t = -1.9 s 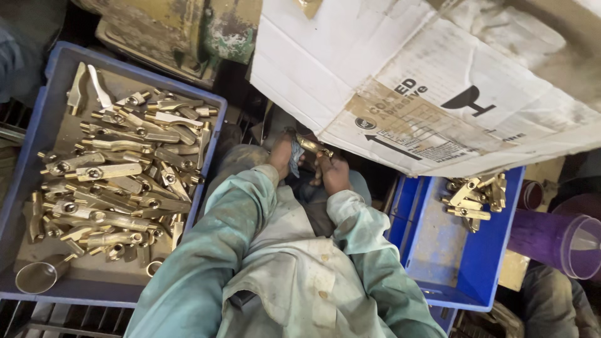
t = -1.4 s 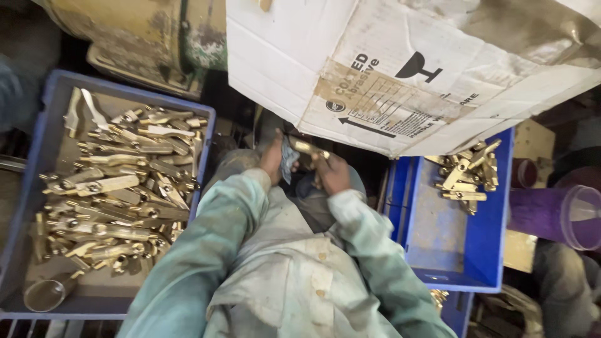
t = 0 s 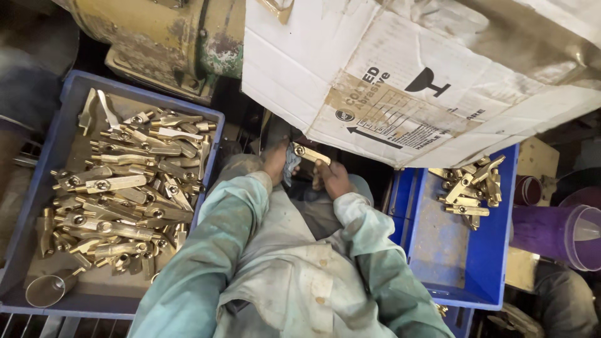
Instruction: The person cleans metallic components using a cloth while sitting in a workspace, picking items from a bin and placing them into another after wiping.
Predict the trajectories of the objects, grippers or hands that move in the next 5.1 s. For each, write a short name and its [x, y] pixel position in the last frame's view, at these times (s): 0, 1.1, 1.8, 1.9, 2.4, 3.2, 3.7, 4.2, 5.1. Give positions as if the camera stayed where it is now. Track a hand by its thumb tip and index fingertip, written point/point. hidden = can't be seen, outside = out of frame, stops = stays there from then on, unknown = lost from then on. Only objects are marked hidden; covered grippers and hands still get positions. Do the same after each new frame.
blue-grey cloth: [291, 162] [275, 163] [288, 163] [290, 163] [282, 164] [295, 203] [288, 207] [133, 179] [175, 147]
brass lever handle: [311, 154] [291, 149] [306, 153] [306, 153] [301, 156] [318, 191] [309, 193] hidden hidden
left hand: [286, 136]/[296, 149] [267, 137]/[276, 143] [283, 139]/[293, 148] [281, 136]/[294, 147] [277, 150]/[282, 147] [304, 205]/[305, 187] [306, 214]/[303, 195] [152, 180]/[153, 153] [191, 156]/[177, 144]
right hand: [318, 160]/[316, 171] [297, 151]/[298, 160] [310, 156]/[307, 167] [312, 156]/[309, 169] [326, 174]/[322, 174] [378, 207]/[375, 178] [366, 201]/[363, 172] [406, 202]/[402, 195] [375, 186]/[371, 185]

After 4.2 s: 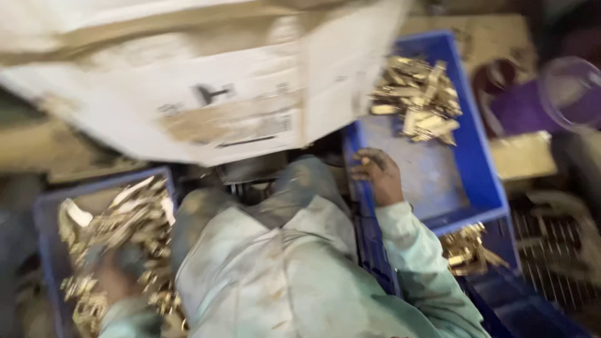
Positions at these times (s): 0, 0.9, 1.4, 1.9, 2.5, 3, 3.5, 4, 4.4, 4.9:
blue-grey cloth: [117, 258] [136, 216] [153, 199] [212, 199] [240, 181] [256, 170] [253, 170] [245, 172] stops
brass lever handle: hidden [348, 156] [417, 137] [283, 195] [267, 174] [267, 155] [260, 153] [250, 155] stops
left hand: [136, 250]/[124, 229] [154, 216]/[138, 212] [164, 203]/[157, 198] [212, 204]/[210, 191] [231, 166]/[243, 162] [241, 148]/[258, 158] [238, 152]/[249, 156] [228, 155]/[238, 157] stops
right hand: [368, 160]/[362, 155] [351, 151]/[349, 152] [419, 142]/[406, 141] [296, 212]/[302, 205] [286, 188]/[290, 193] [273, 162]/[279, 168] [264, 157]/[269, 166] [255, 157]/[260, 166] [254, 159]/[255, 160] [257, 160]/[259, 164]

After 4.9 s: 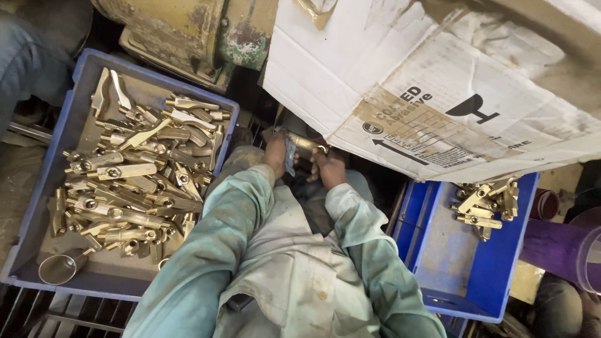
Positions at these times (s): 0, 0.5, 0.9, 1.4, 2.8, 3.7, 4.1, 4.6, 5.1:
blue-grey cloth: [289, 156] [304, 161] [306, 161] [318, 183] [301, 154] [287, 153] [288, 154] [302, 157] [308, 158]
brass lever handle: [306, 144] [321, 151] [327, 152] [358, 195] [324, 145] [306, 141] [308, 143] [320, 148] [329, 147]
left hand: [283, 130]/[291, 138] [300, 136]/[309, 145] [298, 129]/[314, 146] [323, 181]/[329, 166] [298, 126]/[308, 140] [281, 127]/[292, 138] [282, 129]/[291, 137] [296, 131]/[307, 142] [302, 125]/[316, 143]
right hand: [315, 152]/[313, 156] [329, 158]/[325, 164] [331, 158]/[328, 169] [374, 216]/[373, 195] [328, 154]/[327, 162] [311, 145]/[312, 153] [312, 148]/[313, 155] [325, 153]/[322, 163] [334, 153]/[331, 163]

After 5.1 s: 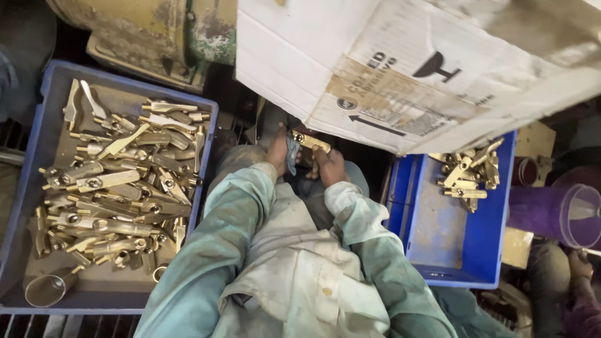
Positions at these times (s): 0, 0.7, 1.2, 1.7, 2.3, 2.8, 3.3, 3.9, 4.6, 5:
blue-grey cloth: [292, 155] [283, 201] [250, 173] [150, 173] [220, 156] [225, 163] [246, 162] [342, 182] [301, 163] [290, 158]
brass lever handle: [311, 142] [341, 201] [290, 176] hidden hidden hidden hidden hidden hidden hidden
brass lever handle: [467, 193] [467, 193] [467, 193] [467, 193] [467, 193] [463, 189] [479, 192] [399, 188] [328, 166] [314, 148]
left hand: [282, 123]/[299, 140] [296, 206]/[295, 180] [252, 164]/[255, 157] [132, 155]/[138, 153] [231, 162]/[218, 145] [238, 175]/[228, 157] [250, 172]/[245, 151] [346, 174]/[353, 168] [302, 141]/[311, 145] [287, 130]/[298, 145]
right hand: [315, 147]/[314, 157] [386, 217]/[366, 190] [336, 169]/[312, 194] [361, 176]/[350, 179] [435, 176]/[427, 172] [461, 173]/[459, 183] [481, 178]/[476, 185] [400, 196]/[402, 179] [336, 183]/[339, 183] [320, 156]/[319, 163]

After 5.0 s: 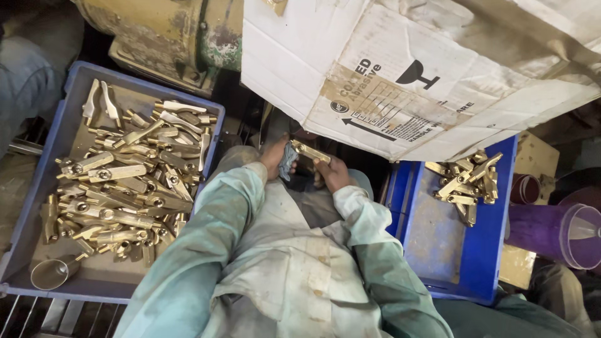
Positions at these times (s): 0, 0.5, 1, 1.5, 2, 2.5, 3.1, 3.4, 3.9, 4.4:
blue-grey cloth: [287, 161] [287, 157] [279, 154] [275, 156] [277, 157] [289, 160] [292, 158] [298, 158] [304, 175] [305, 158]
brass lever handle: [311, 152] [306, 146] [296, 142] [292, 142] [293, 143] [305, 147] [309, 147] [325, 152] [347, 187] [331, 177]
left hand: [286, 134]/[296, 149] [283, 131]/[291, 141] [274, 128]/[282, 137] [270, 131]/[277, 140] [270, 132]/[278, 139] [283, 134]/[292, 145] [283, 130]/[297, 142] [294, 137]/[301, 139] [306, 174]/[315, 157] [308, 151]/[315, 146]
right hand: [317, 160]/[316, 167] [309, 153]/[308, 161] [301, 149]/[300, 156] [297, 147]/[297, 156] [299, 150]/[298, 152] [308, 153]/[308, 160] [312, 154]/[310, 162] [332, 167]/[331, 166] [360, 198]/[373, 184] [356, 184]/[338, 200]

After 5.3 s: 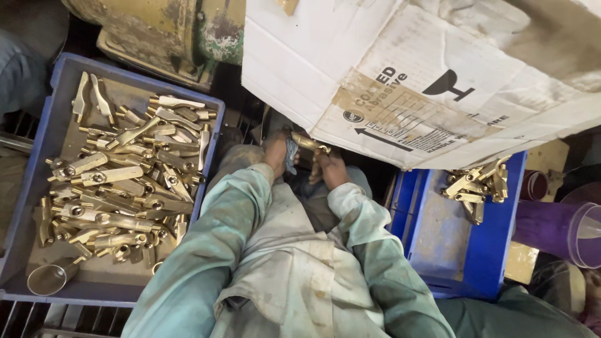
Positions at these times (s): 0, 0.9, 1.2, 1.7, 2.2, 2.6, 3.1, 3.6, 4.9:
blue-grey cloth: [291, 155] [276, 150] [276, 151] [291, 158] [298, 158] [303, 163] [293, 200] [289, 160] [139, 157]
brass lever handle: [310, 144] [293, 140] [293, 141] [306, 146] [316, 148] [327, 153] [346, 202] [318, 156] hidden
left hand: [286, 129]/[296, 140] [269, 130]/[276, 136] [269, 131]/[275, 135] [283, 130]/[291, 139] [290, 130]/[302, 142] [297, 133]/[310, 142] [303, 206]/[305, 178] [290, 147]/[293, 140] [139, 137]/[127, 134]
right hand: [318, 153]/[315, 159] [302, 146]/[302, 154] [301, 145]/[301, 154] [313, 153]/[311, 158] [322, 154]/[318, 164] [336, 163]/[333, 172] [373, 216]/[363, 200] [335, 174]/[330, 177] [429, 185]/[422, 184]

